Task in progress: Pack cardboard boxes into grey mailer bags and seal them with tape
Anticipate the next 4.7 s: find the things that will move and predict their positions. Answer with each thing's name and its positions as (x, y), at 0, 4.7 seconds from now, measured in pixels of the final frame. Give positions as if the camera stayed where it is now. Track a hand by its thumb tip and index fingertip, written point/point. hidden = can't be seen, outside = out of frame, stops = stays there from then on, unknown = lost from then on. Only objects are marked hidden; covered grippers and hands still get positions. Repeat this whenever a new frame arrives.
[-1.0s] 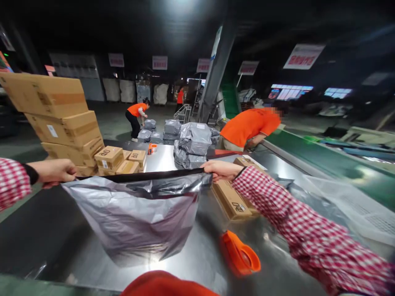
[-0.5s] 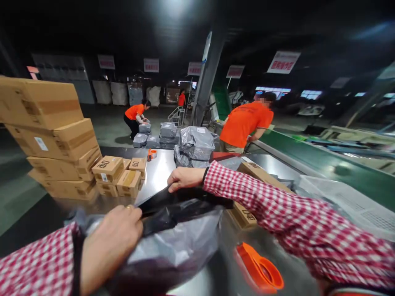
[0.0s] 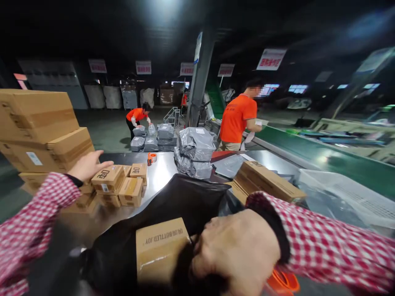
grey plastic mailer bag: (154, 234) (194, 269)
cardboard box printed BOTTLED JOY: (163, 251) (170, 227)
left hand: (112, 205)/(106, 196) (108, 263)/(110, 219)
right hand: outside (193, 208)/(169, 173)

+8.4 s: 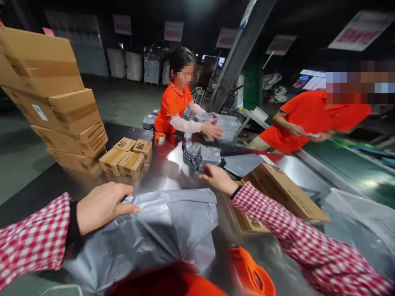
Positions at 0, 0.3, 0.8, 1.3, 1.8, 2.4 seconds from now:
grey plastic mailer bag: (151, 234) (120, 246) (123, 245) (118, 250) (120, 252) (114, 239)
right hand: (190, 181)/(195, 177) (90, 168)/(87, 155) (81, 219)/(77, 218) (98, 213)/(90, 227) (100, 215)/(90, 226) (81, 194)/(79, 192)

